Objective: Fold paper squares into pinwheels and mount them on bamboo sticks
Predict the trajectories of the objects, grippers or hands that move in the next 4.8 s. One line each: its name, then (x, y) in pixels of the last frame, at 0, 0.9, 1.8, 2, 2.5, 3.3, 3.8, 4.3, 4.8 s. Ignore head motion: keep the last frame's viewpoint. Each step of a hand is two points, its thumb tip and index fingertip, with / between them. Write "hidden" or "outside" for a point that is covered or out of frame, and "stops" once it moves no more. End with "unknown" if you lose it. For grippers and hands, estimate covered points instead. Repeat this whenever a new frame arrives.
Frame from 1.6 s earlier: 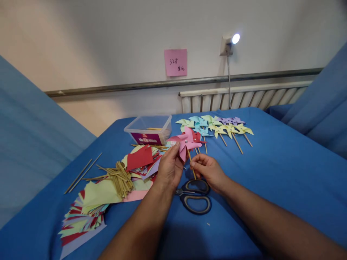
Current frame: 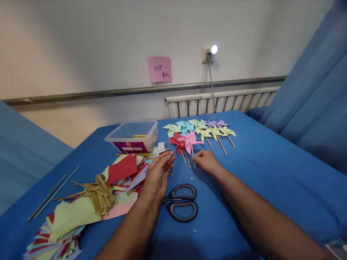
pink paper pinwheel on a bamboo stick: (190, 141) (195, 143) (195, 143) (195, 142) (181, 144) (168, 157) (170, 158) (170, 158) (195, 142)
left hand: (171, 156)/(169, 153) (177, 160)/(175, 157) (179, 161)/(177, 158) (179, 162)/(178, 159) (178, 156)/(174, 155) (171, 155)/(169, 155) (174, 156)/(170, 155) (174, 156)/(170, 156) (174, 157)/(174, 155)
right hand: (193, 159)/(194, 164) (200, 156)/(201, 160) (195, 155)/(200, 159) (199, 155)/(200, 157) (190, 159)/(193, 163) (176, 177)/(181, 181) (176, 176)/(179, 180) (176, 175)/(179, 179) (198, 152)/(200, 159)

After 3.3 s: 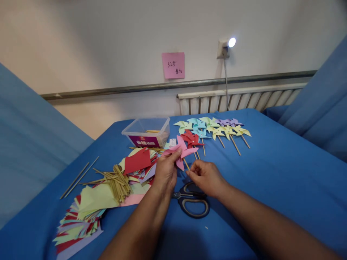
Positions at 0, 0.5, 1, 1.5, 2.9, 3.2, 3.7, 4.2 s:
pink paper pinwheel on a bamboo stick: (181, 151) (182, 153) (183, 153) (207, 139) stops
left hand: (184, 149)/(181, 149) (186, 151)/(182, 149) (186, 151)/(182, 151) (186, 152)/(185, 150) (194, 159)/(193, 157) (195, 160)/(194, 158) (198, 162)/(196, 160) (152, 168)/(148, 162)
right hand: (188, 172)/(192, 176) (187, 170)/(190, 175) (187, 170)/(190, 174) (209, 149)/(210, 156) (209, 150)/(211, 154) (208, 149)/(210, 153) (209, 148)/(212, 154) (193, 163)/(196, 169)

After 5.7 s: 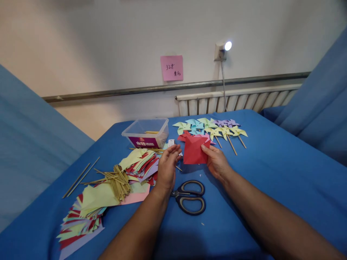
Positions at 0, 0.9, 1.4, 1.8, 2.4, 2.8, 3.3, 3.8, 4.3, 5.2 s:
red paper square with diagonal cuts: (196, 149) (188, 153) (190, 148) (186, 150) (181, 150) (184, 151) (185, 153) (185, 153) (185, 153) (192, 164)
left hand: (179, 152)/(179, 146) (184, 153)/(184, 153) (184, 154)/(186, 150) (185, 153)/(187, 150) (181, 152)/(181, 148) (185, 154)/(186, 149) (189, 156)/(189, 152) (192, 158)/(190, 153) (192, 157)/(190, 152) (195, 166)/(193, 159)
right hand: (201, 146)/(199, 145) (194, 154)/(192, 156) (198, 150)/(201, 159) (194, 153)/(195, 162) (194, 160)/(190, 151) (192, 159)/(192, 161) (194, 157)/(194, 161) (193, 158)/(194, 162) (193, 157)/(195, 162) (191, 164)/(193, 156)

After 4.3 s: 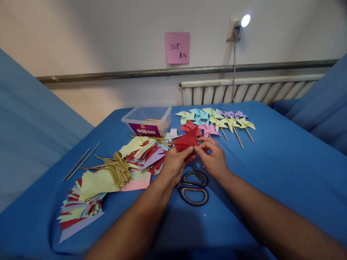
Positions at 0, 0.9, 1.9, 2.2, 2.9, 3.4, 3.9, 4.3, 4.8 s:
red paper square with diagonal cuts: (188, 142) (196, 154) (192, 143) (184, 140) (186, 141) (189, 142) stops
left hand: (195, 147)/(193, 142) (197, 157)/(196, 149) (193, 147)/(192, 145) (184, 143)/(184, 141) (187, 145)/(186, 144) (193, 148)/(191, 146) (195, 149)/(192, 147) stops
right hand: (196, 147)/(197, 153) (193, 154)/(196, 146) (201, 143)/(199, 139) (200, 149)/(205, 132) (192, 154)/(192, 153) (193, 149)/(198, 154) stops

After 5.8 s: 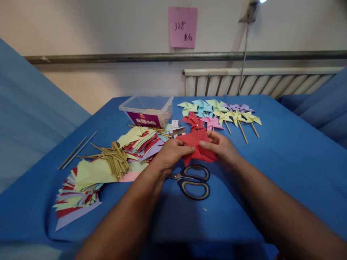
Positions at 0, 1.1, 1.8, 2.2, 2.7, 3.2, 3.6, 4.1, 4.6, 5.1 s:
red paper square with diagonal cuts: (197, 147) (196, 140) (188, 137) (192, 139) (193, 140) (193, 141) (192, 142) (197, 153) (197, 142) (191, 139)
left hand: (197, 151)/(195, 151) (196, 141)/(196, 140) (189, 139)/(187, 135) (193, 141)/(190, 142) (195, 143)/(192, 144) (196, 144)/(193, 143) (195, 145)/(191, 147) (196, 156)/(190, 156) (199, 144)/(198, 145) (191, 140)/(189, 138)
right hand: (200, 143)/(200, 136) (201, 137)/(203, 132) (193, 146)/(194, 145) (195, 144)/(199, 149) (195, 144)/(199, 149) (195, 144)/(199, 149) (195, 143)/(199, 142) (194, 152)/(196, 143) (199, 139)/(204, 136) (203, 139)/(206, 129)

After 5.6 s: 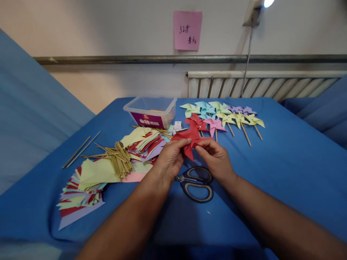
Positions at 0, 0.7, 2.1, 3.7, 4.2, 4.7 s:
red paper square with diagonal cuts: (191, 139) (196, 141) (197, 141) (169, 127) stops
left hand: (193, 141)/(191, 139) (198, 143)/(196, 143) (200, 145)/(197, 144) (171, 129)/(165, 129) stops
right hand: (197, 149)/(197, 148) (200, 146)/(204, 151) (200, 146)/(203, 150) (194, 145)/(190, 144) (177, 136)/(179, 138) unknown

